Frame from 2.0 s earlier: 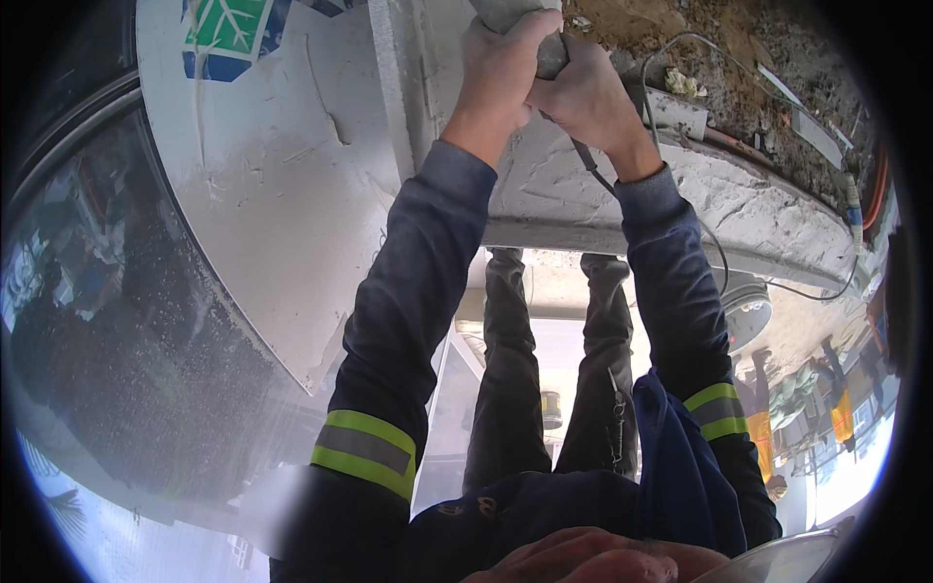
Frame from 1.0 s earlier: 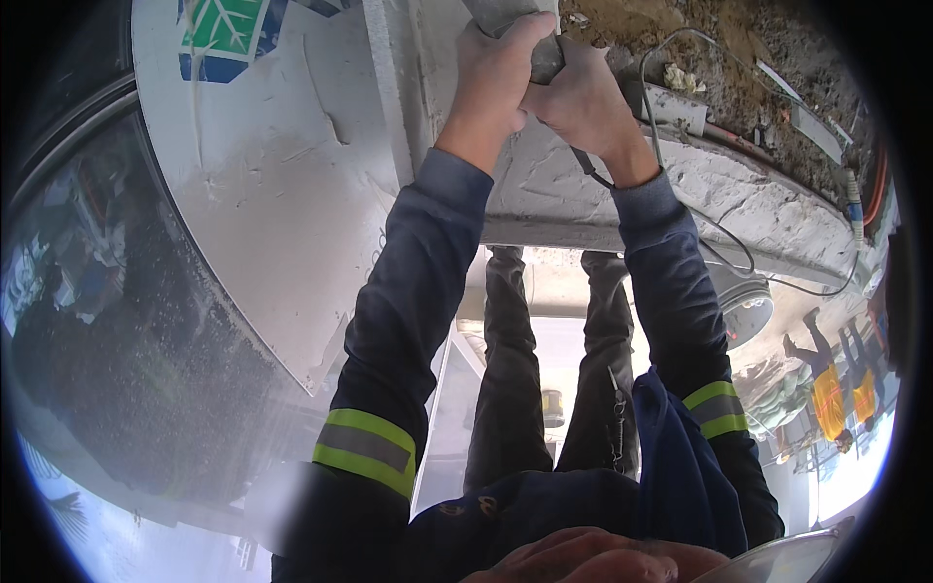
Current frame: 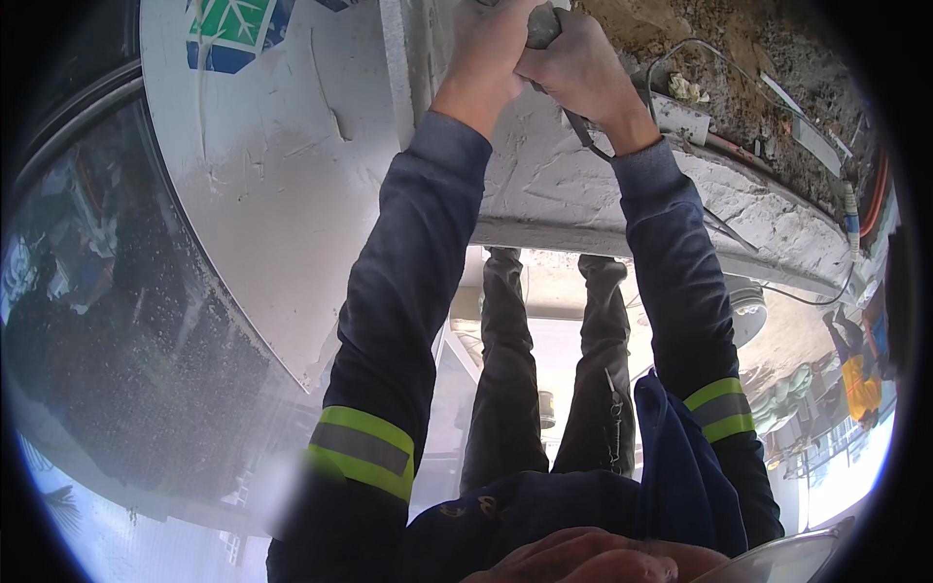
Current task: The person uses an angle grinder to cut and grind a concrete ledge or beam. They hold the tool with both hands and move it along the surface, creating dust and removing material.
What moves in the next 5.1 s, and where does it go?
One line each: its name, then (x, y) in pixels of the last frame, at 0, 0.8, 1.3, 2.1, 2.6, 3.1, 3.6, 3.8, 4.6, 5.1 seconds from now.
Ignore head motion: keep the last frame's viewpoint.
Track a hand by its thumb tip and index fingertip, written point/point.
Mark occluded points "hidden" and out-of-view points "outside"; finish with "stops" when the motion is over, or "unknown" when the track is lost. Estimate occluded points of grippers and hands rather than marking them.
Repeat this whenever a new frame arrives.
dusty gray corded angle grinder: (539, 22) (529, 26) (553, 38) (533, 26) (529, 11) (524, 5) (532, 32) (535, 26) (545, 17) (532, 6)
left hand: outside (570, 42)/(561, 31) outside/(553, 3) (577, 49)/(563, 41) (558, 12)/(552, 13) (550, 3)/(552, 6) (577, 57)/(564, 48) (575, 45)/(563, 35) outside (586, 24)/(567, 16)
right hand: (508, 53)/(516, 33) (530, 108)/(547, 82) (530, 86)/(533, 69) (536, 118)/(548, 86) (530, 87)/(542, 67) (527, 76)/(544, 69) (543, 126)/(555, 91) (541, 115)/(552, 85) (530, 63)/(541, 55) (565, 108)/(577, 77)

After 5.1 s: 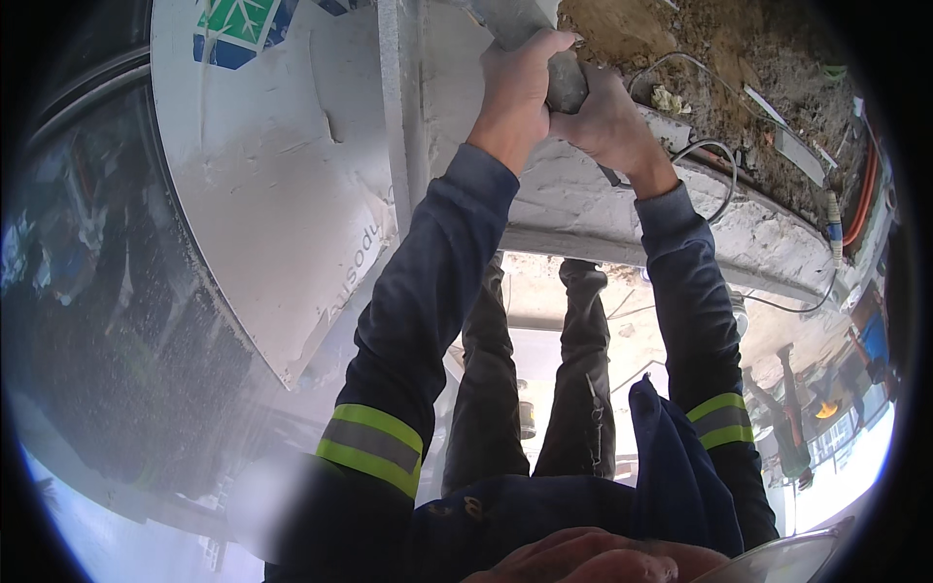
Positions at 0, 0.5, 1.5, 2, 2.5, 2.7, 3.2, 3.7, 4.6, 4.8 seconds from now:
dusty gray corded angle grinder: (518, 19) (516, 13) (521, 34) (514, 22) (547, 44) (552, 64) (517, 41) (549, 51) (521, 45) (516, 38)
left hand: (567, 36)/(551, 29) (562, 25)/(545, 18) (568, 51)/(554, 44) (562, 15)/(558, 17) outside (557, 24)/(554, 22) (565, 56)/(549, 44) (544, 1)/(539, 2) (562, 58)/(549, 47) (557, 37)/(555, 35)
right hand: (544, 116)/(558, 87) (542, 107)/(553, 80) (546, 135)/(564, 99) (535, 108)/(553, 79) (527, 74)/(543, 55) (531, 115)/(551, 82) (537, 137)/(559, 99) (522, 81)/(542, 67) (535, 140)/(557, 106) (531, 129)/(549, 97)

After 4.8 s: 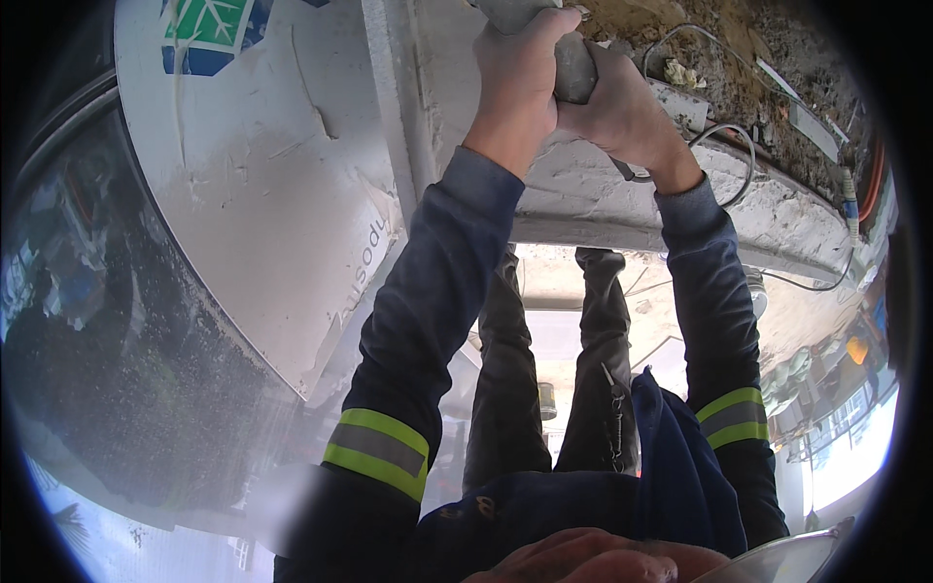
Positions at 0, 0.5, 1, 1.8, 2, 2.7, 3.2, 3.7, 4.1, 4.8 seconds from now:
dusty gray corded angle grinder: (518, 12) (551, 30) (525, 34) (552, 38) (547, 34) (523, 36) (515, 11) (562, 54) (523, 35) outside
left hand: (565, 9)/(561, 6) outside (567, 40)/(560, 34) outside outside (574, 54)/(560, 45) (560, 6)/(558, 6) (561, 7)/(556, 3) (576, 55)/(558, 43) (589, 6)/(566, 2)
right hand: (543, 111)/(559, 75) (526, 66)/(544, 45) (547, 138)/(564, 87) (525, 65)/(528, 29) (528, 65)/(528, 30) (552, 143)/(567, 92) (540, 108)/(557, 68) (542, 104)/(564, 65) (552, 143)/(565, 94) (569, 104)/(579, 69)

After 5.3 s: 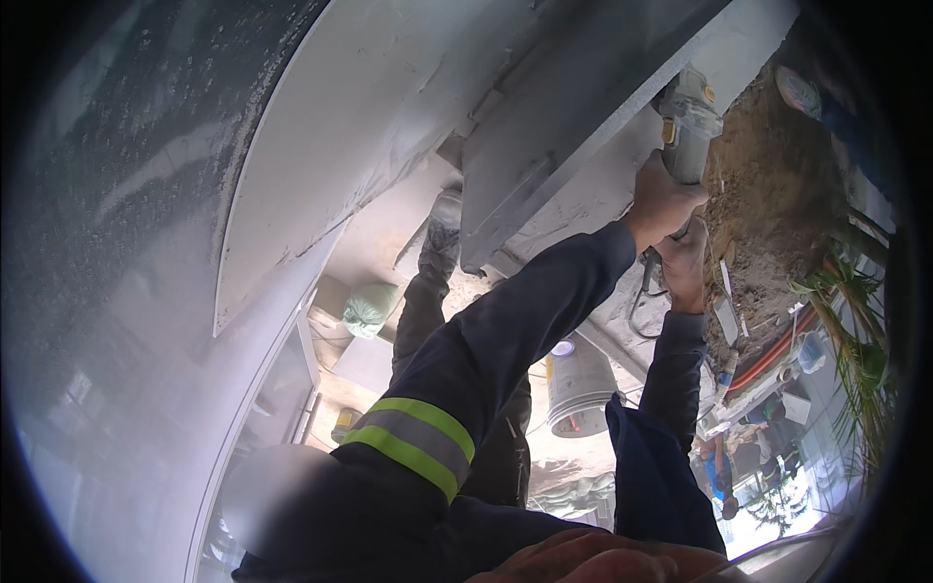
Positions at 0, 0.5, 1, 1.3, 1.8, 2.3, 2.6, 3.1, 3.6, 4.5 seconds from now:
dusty gray corded angle grinder: (688, 143) (678, 155) (690, 137) (683, 144) (678, 156) (681, 145) (664, 161) (663, 150) (653, 163) (652, 227)
left hand: (700, 188)/(678, 165) (690, 207)/(665, 181) (702, 183)/(677, 157) (697, 194)/(672, 167) (690, 208)/(666, 178) (696, 195)/(669, 165) (678, 208)/(665, 185) (685, 183)/(673, 160) (666, 186)/(659, 180) (678, 198)/(672, 193)
right hand: (644, 227)/(654, 210) (632, 241)/(646, 224) (650, 219)/(662, 203) (642, 231)/(655, 213) (633, 239)/(648, 222) (638, 228)/(649, 212) (620, 241)/(634, 222) (630, 218)/(642, 201) (621, 231)/(641, 207) (636, 240)/(653, 216)

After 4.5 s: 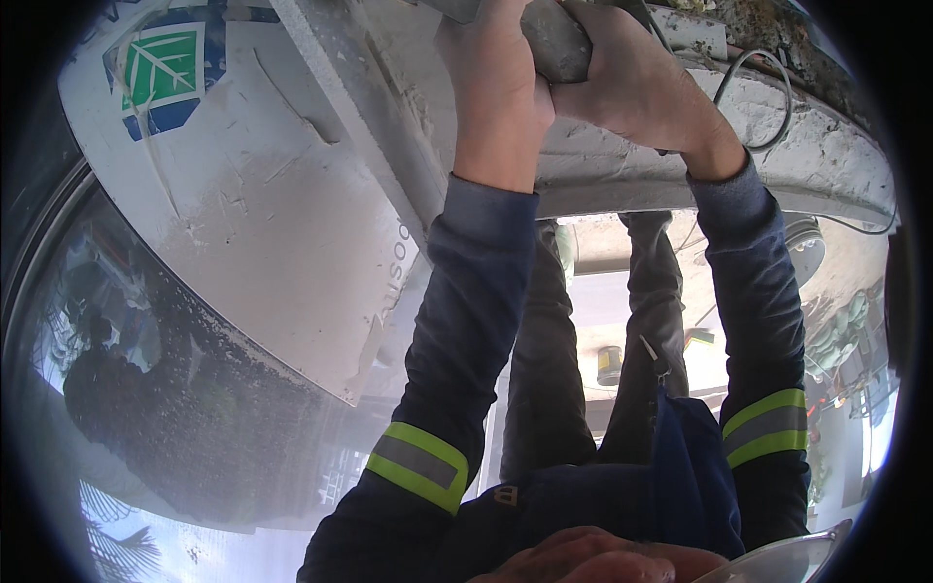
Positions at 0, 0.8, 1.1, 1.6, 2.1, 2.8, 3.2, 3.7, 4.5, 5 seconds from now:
dusty gray corded angle grinder: (548, 35) (543, 39) (566, 52) (542, 40) (546, 50) (540, 41) (514, 23) (489, 31) (522, 26) (485, 28)
left hand: outside outside outside outside outside outside outside (553, 34)/(534, 18) outside (536, 20)/(545, 21)
right hand: (534, 80)/(531, 23) (532, 73)/(547, 26) (548, 101)/(560, 45) (519, 61)/(524, 13) (526, 79)/(542, 37) (526, 86)/(536, 37) (503, 56)/(517, 15) (554, 131)/(564, 69) (505, 54)/(517, 16) (551, 127)/(555, 59)

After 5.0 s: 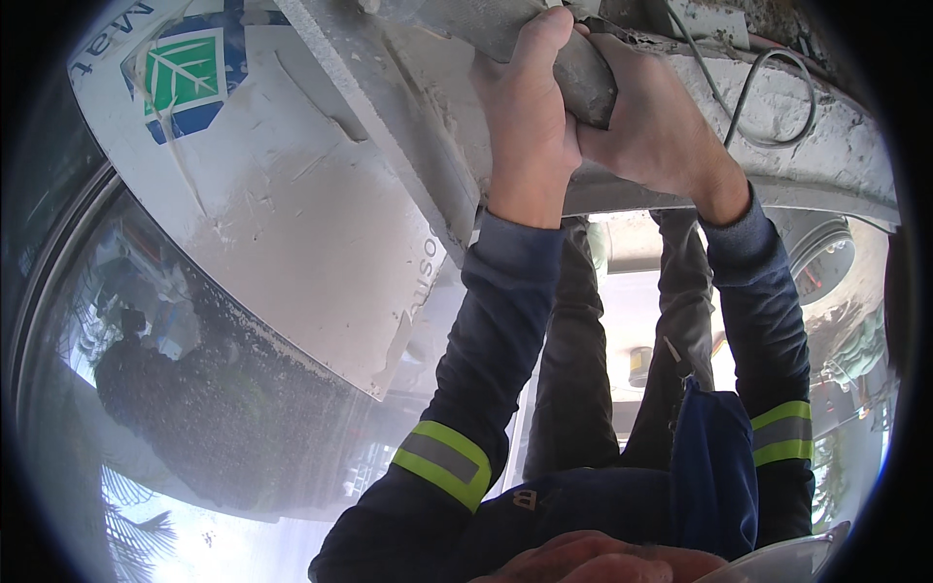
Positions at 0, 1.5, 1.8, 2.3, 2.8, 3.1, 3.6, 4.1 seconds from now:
dusty gray corded angle grinder: (499, 22) outside outside outside (485, 8) outside (483, 4) (510, 28)
left hand: (548, 11)/(559, 12) (531, 3)/(544, 3) outside outside (542, 11)/(547, 5) outside outside (576, 30)/(561, 18)
right hand: (573, 121)/(573, 51) (576, 103)/(578, 56) (554, 61)/(554, 15) (564, 85)/(566, 36) (576, 106)/(585, 57) (569, 85)/(565, 28) (565, 90)/(557, 23) (590, 126)/(601, 80)

